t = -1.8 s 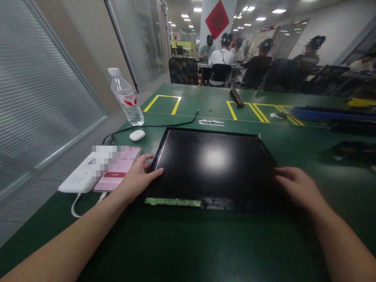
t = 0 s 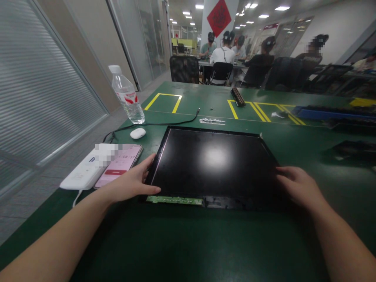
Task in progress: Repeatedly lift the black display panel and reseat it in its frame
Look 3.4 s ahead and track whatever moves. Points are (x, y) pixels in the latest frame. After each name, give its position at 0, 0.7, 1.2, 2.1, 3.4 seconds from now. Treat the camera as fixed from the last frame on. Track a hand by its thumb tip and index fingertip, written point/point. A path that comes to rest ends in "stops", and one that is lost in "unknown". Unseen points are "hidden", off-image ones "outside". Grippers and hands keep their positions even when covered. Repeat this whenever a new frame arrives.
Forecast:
black display panel: (213, 162) (212, 160) (211, 161) (208, 159) (221, 149)
left hand: (163, 188)/(162, 153) (157, 162)/(152, 148) (164, 168)/(162, 153) (162, 168)/(159, 151) (149, 161)/(150, 141)
right hand: (278, 174)/(275, 171) (277, 174)/(274, 171) (277, 174)/(272, 170) (275, 174)/(269, 170) (304, 160)/(286, 153)

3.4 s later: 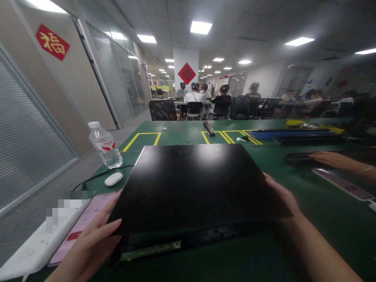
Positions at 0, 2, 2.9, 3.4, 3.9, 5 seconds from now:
black display panel: (195, 182) (273, 170) (271, 170) (269, 169) (241, 166) (199, 186)
left hand: (124, 211)/(128, 187) (149, 231)/(157, 215) (147, 233)/(157, 215) (146, 229)/(155, 212) (137, 218)/(146, 200) (103, 202)/(120, 197)
right hand: (261, 178)/(250, 173) (280, 185)/(283, 182) (277, 188)/(284, 185) (281, 184)/(285, 179) (275, 182)/(278, 178) (266, 191)/(270, 187)

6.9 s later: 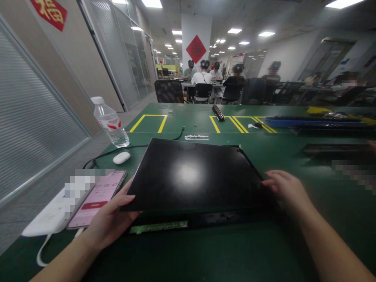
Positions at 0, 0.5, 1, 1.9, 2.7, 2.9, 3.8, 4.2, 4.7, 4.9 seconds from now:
left hand: (135, 192)/(142, 169) (140, 194)/(144, 168) (143, 196)/(144, 171) (143, 194)/(145, 168) (145, 198)/(146, 172) (146, 196)/(147, 173) (147, 195)/(145, 173) stops
right hand: (266, 172)/(265, 174) (265, 175)/(263, 176) (263, 176)/(261, 179) (263, 176)/(261, 179) (261, 182)/(255, 178) (262, 182)/(255, 177) (265, 184)/(255, 178) stops

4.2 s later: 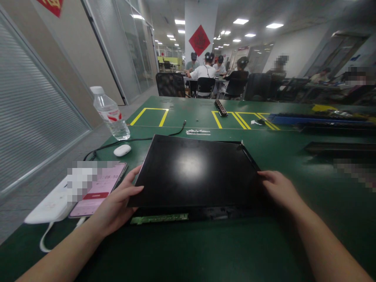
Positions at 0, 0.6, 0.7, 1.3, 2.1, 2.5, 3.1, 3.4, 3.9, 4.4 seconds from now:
left hand: (148, 186)/(147, 165) (149, 186)/(149, 166) (149, 187)/(148, 166) (147, 175)/(149, 165) (153, 186)/(151, 175) (153, 187)/(152, 176) (151, 188)/(151, 172) (148, 194)/(150, 176) (140, 211)/(151, 187) (139, 210)/(154, 191)

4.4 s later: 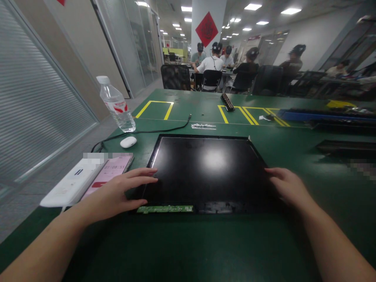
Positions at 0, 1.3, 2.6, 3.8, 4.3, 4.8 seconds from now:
left hand: (145, 200)/(159, 182) (147, 177)/(154, 170) (147, 177)/(152, 163) (147, 174)/(147, 157) stops

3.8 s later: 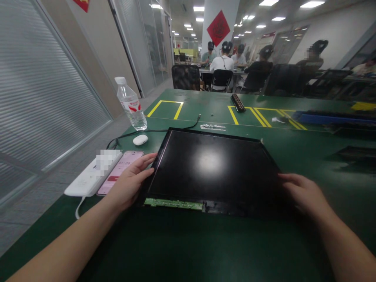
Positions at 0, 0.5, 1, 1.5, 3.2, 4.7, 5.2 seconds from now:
black display panel: (214, 164) (215, 164) (214, 165) (213, 166) (226, 159) hidden (321, 162)
left hand: (157, 171)/(158, 155) (156, 170)/(158, 156) (156, 170)/(158, 156) (165, 175)/(162, 156) (153, 169)/(158, 144) (173, 215)/(182, 180) (175, 215)/(182, 179)
right hand: (285, 183)/(277, 177) (285, 183)/(277, 177) (284, 183)/(277, 177) (284, 183)/(276, 176) (304, 173)/(299, 165) unknown

